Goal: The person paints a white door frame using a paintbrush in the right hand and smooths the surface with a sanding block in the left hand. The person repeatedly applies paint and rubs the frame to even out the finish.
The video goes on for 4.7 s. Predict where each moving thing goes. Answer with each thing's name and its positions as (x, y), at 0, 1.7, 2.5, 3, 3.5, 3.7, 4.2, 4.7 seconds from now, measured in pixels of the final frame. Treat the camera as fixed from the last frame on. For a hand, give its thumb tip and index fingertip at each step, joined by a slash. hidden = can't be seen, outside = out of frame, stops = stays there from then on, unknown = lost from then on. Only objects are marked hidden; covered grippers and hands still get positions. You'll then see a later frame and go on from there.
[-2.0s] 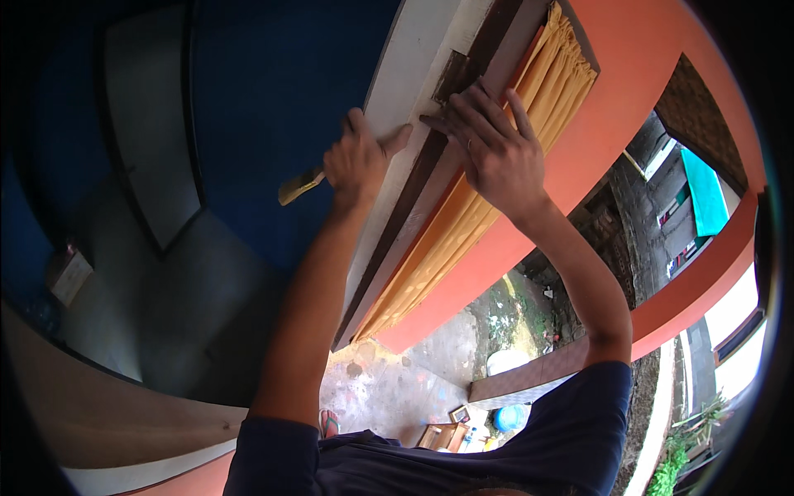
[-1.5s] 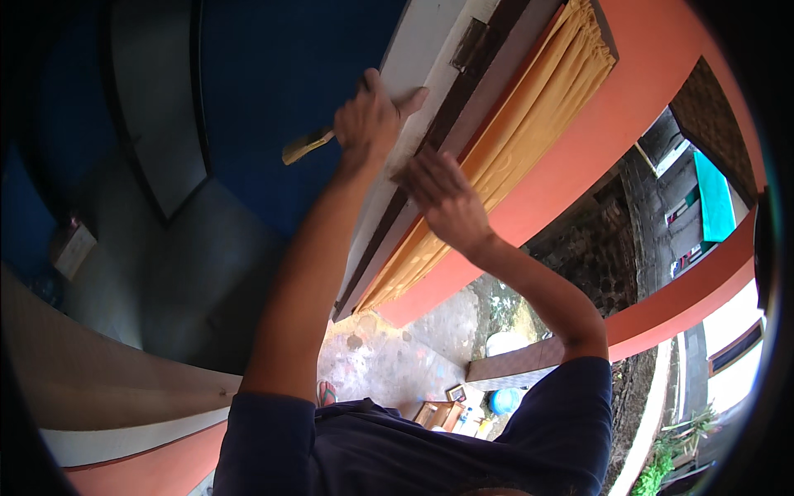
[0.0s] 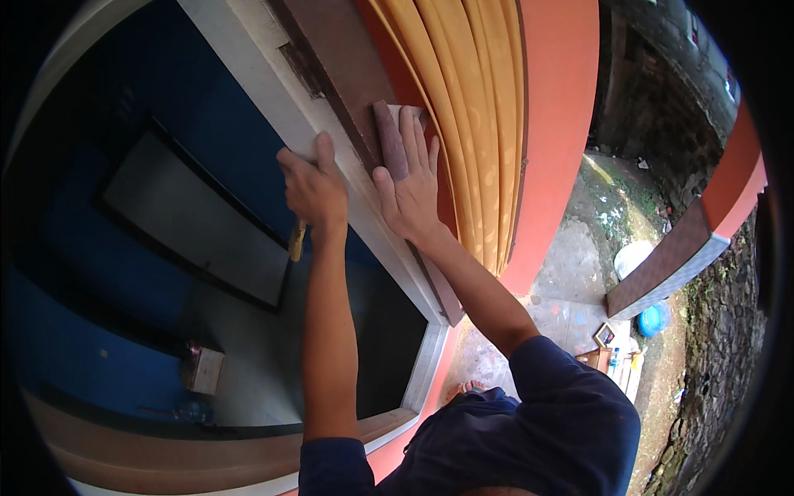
wooden paintbrush with red tip: (299, 231) (311, 231) (313, 226) (314, 231) (315, 228) (313, 230) (312, 235) (316, 240)
folded reddish-brown sandpaper: (395, 136) outside (348, 20) (346, 47) (358, 54) (336, 12) (328, 7) (448, 208)
left hand: (324, 133)/(297, 155) (339, 142)/(307, 157) stops
right hand: (377, 182)/(389, 132) (257, 75)/outside (306, 127)/(350, 9) (310, 144)/(347, 31) (322, 139)/(356, 34) (292, 96)/outside (297, 92)/outside (443, 235)/(445, 208)

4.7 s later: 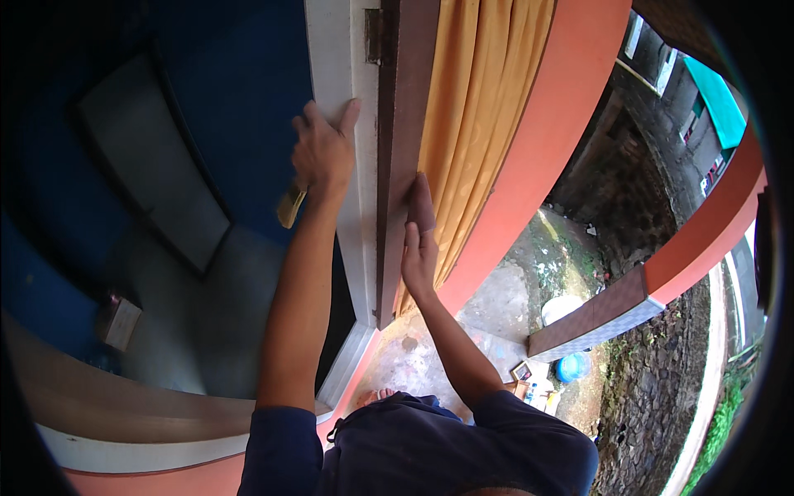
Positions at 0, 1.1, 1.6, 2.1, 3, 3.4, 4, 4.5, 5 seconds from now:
wooden paintbrush with red tip: (295, 195) hidden (420, 316) (463, 340) (472, 361) (478, 363) (492, 247) outside outside
folded reddish-brown sandpaper: (422, 203) (361, 280) (347, 283) (351, 279) (347, 293) (372, 172) (378, 162) (384, 141) (379, 153)
left hand: (355, 106)/(313, 114) (355, 280)/(357, 277) (348, 284)/(341, 282) (357, 284)/(348, 280) (350, 285)/(340, 279) (397, 189)/(387, 174) (410, 187)/(390, 159) (416, 172)/(397, 138) (410, 175)/(392, 146)
right hand: (411, 225)/(418, 203) (362, 331)/(389, 285) (418, 326)/(417, 324) (462, 340)/(460, 334) (474, 355)/(474, 351) (479, 357)/(478, 355) (494, 262)/(499, 251) (431, 6)/outside outside

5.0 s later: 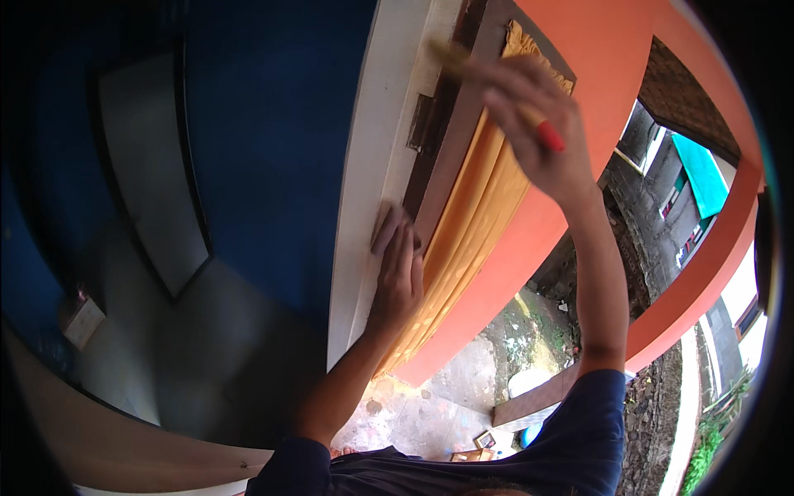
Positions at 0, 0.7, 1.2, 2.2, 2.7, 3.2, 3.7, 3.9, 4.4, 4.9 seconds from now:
wooden paintbrush with red tip: (499, 94) (432, 23) (369, 8) (450, 89) (508, 67) (523, 112) (436, 166) (381, 281) (349, 278) (544, 268)
folded reddish-brown sandpaper: (393, 231) (385, 265) (383, 267) (379, 281) (379, 280) (375, 276) (375, 293) (373, 302) (376, 306) (401, 234)
left hand: (419, 256)/(407, 226) (404, 284)/(394, 259) (402, 284)/(398, 255) (394, 293)/(388, 268) (394, 295)/(391, 271) (392, 294)/(388, 271) (390, 309)/(386, 287) (388, 319)/(383, 298) (390, 321)/(385, 300) (421, 267)/(417, 238)
right hand: (484, 103)/(475, 79) (428, 46)/(424, 37) (380, 30)/(372, 24) (464, 120)/(449, 103) (505, 102)/(505, 83) (520, 142)/(516, 125) (438, 191)/(427, 172) (386, 269)/(379, 263) (357, 276)/(347, 268) (552, 277)/(543, 267)

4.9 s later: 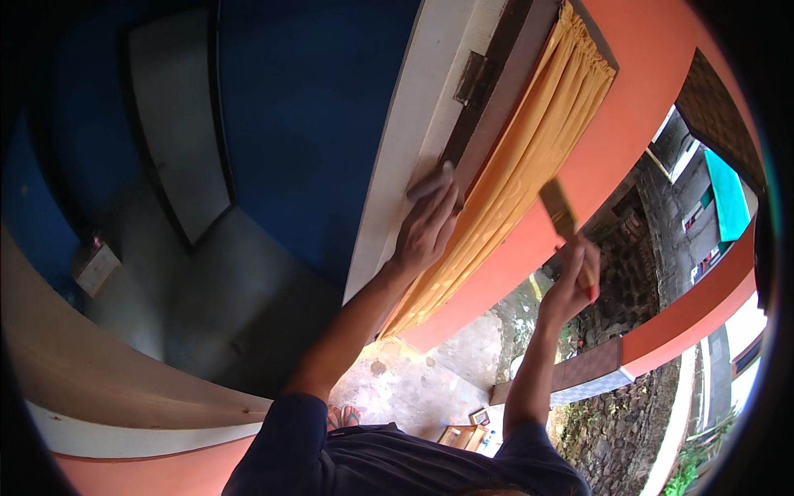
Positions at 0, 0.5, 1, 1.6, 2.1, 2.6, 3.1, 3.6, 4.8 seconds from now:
wooden paintbrush with red tip: (571, 238) (464, 421) (474, 419) (586, 56) (559, 46) (557, 52) (536, 85) (538, 85) (537, 93)
folded reddish-brown sandpaper: (432, 186) (443, 155) (446, 145) (419, 211) (419, 213) (414, 232) (411, 236) (414, 223) (440, 165)
left hand: (448, 222)/(447, 191) (453, 197)/(451, 169) (452, 189)/(450, 159) (438, 230)/(435, 201) (435, 232)/(431, 204) (431, 246)/(428, 221) (428, 249)/(423, 220) (432, 244)/(428, 215) (462, 200)/(456, 163)
right hand: (578, 248)/(569, 237) (462, 410)/(463, 414) (480, 409)/(476, 420) (552, 71)/(568, 57) (524, 52)/(543, 41) (521, 59)/(541, 47) (499, 99)/(516, 83) (504, 96)/(522, 80) (498, 108)/(518, 93)

